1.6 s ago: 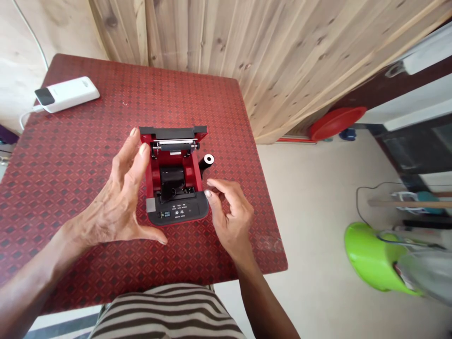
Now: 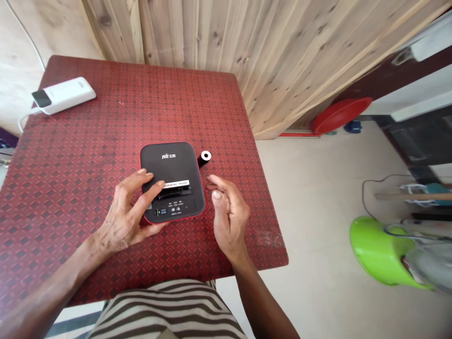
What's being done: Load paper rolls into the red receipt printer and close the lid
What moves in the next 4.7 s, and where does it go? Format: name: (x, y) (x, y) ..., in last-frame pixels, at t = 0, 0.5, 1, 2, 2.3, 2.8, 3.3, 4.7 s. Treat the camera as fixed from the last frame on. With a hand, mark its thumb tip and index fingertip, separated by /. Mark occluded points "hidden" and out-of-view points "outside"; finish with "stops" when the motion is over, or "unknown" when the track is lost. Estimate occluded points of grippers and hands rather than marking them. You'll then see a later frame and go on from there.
black paper roll with white core: hidden hidden hidden (167, 176) (167, 174) (212, 186) (207, 193) (207, 193)
black paper roll with white core: (205, 157) (205, 157) (205, 157) (205, 157) (205, 157) (205, 157) (205, 157) (166, 176)
left hand: (165, 217)/(160, 184) (157, 221)/(144, 194) (154, 219)/(148, 200) (160, 219)/(149, 196) (161, 220)/(150, 194) stops
right hand: (215, 195)/(210, 179) (206, 219)/(196, 193) (212, 212)/(196, 192) (168, 171)/(165, 174) (171, 171)/(162, 171) (207, 191)/(208, 182) (216, 171)/(213, 157) (173, 172)/(164, 174)

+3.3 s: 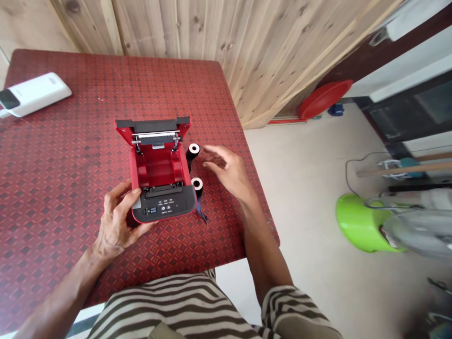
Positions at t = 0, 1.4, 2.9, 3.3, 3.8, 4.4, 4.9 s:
black paper roll with white core: (194, 151) (158, 175) hidden hidden hidden (160, 174) (155, 174)
left hand: (153, 215)/(138, 191) (151, 217)/(137, 191) (160, 216)/(157, 185) (160, 217)/(152, 186) (148, 220)/(138, 203) (148, 219)/(137, 201) (149, 220)/(135, 200)
right hand: (206, 165)/(201, 151) (161, 169)/(153, 171) (187, 196)/(179, 182) (207, 163)/(202, 160) (204, 164)/(200, 164) (207, 163)/(202, 161) (153, 166)/(149, 169)

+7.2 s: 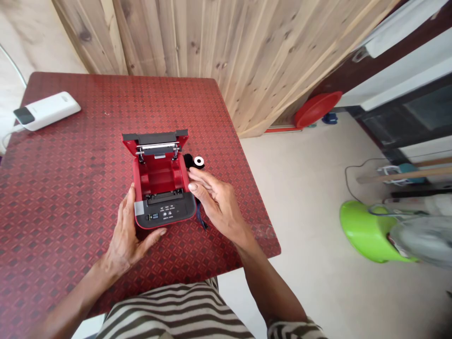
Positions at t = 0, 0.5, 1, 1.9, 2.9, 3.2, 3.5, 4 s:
red and black receipt printer: (162, 183) (156, 187) (155, 186) (158, 188) (154, 188) (152, 189) (156, 190) (159, 191)
black paper roll with white core: (196, 193) (196, 192) (195, 191) (150, 184) (149, 189) (151, 189) (153, 199) hidden
left hand: (163, 227)/(132, 190) (157, 231)/(127, 195) (155, 228)/(129, 196) (155, 229)/(130, 197) (150, 238)/(124, 194) (149, 204)/(107, 136) (161, 237)/(134, 167) (160, 225)/(155, 196)
right hand: (188, 186)/(185, 168) (193, 187)/(190, 169) (196, 197)/(191, 185) (163, 182)/(156, 185) (154, 203)/(149, 205) (158, 206)/(162, 205) (172, 211)/(166, 210) (174, 213)/(170, 199)

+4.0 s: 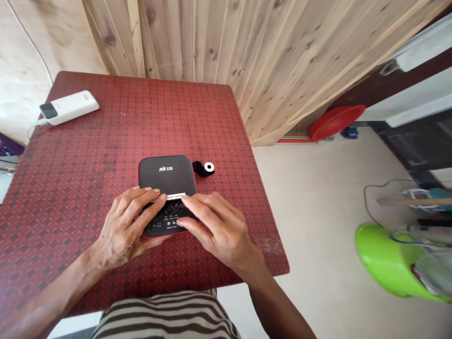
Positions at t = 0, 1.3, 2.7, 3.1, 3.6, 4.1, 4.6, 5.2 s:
black paper roll with white core: hidden hidden (163, 192) (162, 186) (213, 197) (202, 203) stops
black paper roll with white core: (208, 168) (208, 168) (208, 168) (208, 168) (208, 168) (208, 168) (246, 197) (163, 188)
left hand: (166, 228)/(165, 199) (152, 229)/(144, 214) (154, 230)/(143, 213) (153, 231)/(144, 214) (154, 229)/(143, 212) (153, 228)/(141, 211) (155, 230)/(144, 211) (154, 230)/(144, 212)
right hand: (182, 218)/(180, 204) (198, 198)/(193, 202) (164, 188)/(164, 189) (167, 185)/(166, 187) (208, 207)/(210, 197) (215, 196)/(212, 185) (227, 217)/(216, 188) (167, 183)/(163, 191)

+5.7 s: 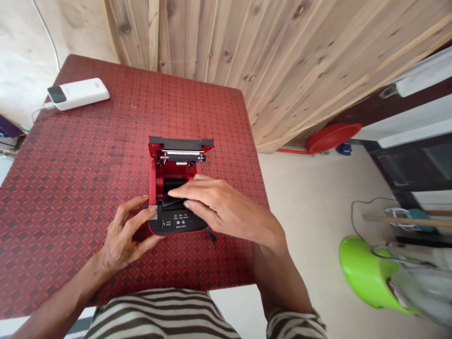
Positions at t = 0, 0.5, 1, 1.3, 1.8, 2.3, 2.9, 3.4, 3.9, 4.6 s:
black paper roll with white core: (174, 187) (178, 189) hidden hidden hidden hidden hidden (176, 190) (173, 188) (170, 178)
left hand: (160, 228)/(155, 208) (169, 200)/(147, 130) (178, 241)/(180, 195) (173, 227)/(181, 195) (163, 229)/(153, 209) (162, 229)/(155, 211) (165, 228)/(157, 207) (163, 227)/(155, 210) (162, 227)/(152, 208) (163, 225)/(153, 203)
right hand: (182, 199)/(166, 199) (194, 208)/(181, 212) (200, 217)/(186, 214) (207, 211)/(205, 197) (211, 181)/(205, 180) (211, 180)/(205, 180) (211, 181)/(205, 180) (210, 180)/(204, 181) (182, 188)/(177, 186) (176, 179)/(168, 177)

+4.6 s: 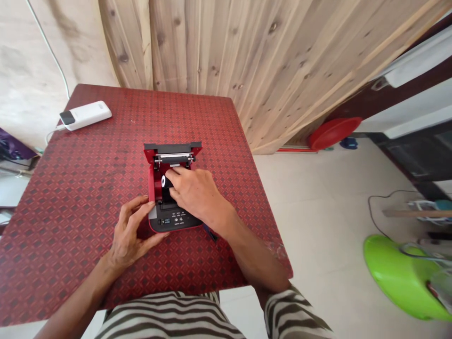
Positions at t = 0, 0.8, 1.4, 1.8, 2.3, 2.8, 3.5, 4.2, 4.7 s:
black paper roll with white core: (207, 203) (207, 203) (206, 201) (174, 189) (168, 187) (169, 184) hidden hidden hidden
black paper roll with white core: (168, 182) (203, 170) stops
left hand: (164, 226)/(152, 203) (164, 224)/(153, 200) (164, 226)/(153, 200) (164, 228)/(153, 202) (165, 229)/(153, 202) (163, 229)/(153, 203) (176, 237)/(169, 176) (171, 224)/(173, 197) (154, 228)/(152, 215)
right hand: (173, 182)/(166, 180) (198, 178)/(200, 170) (207, 207)/(201, 200) (184, 197)/(177, 191) (173, 183)/(170, 189) (173, 199)/(167, 205) (185, 219)/(175, 212) (221, 187)/(213, 184) (212, 186)/(206, 188)

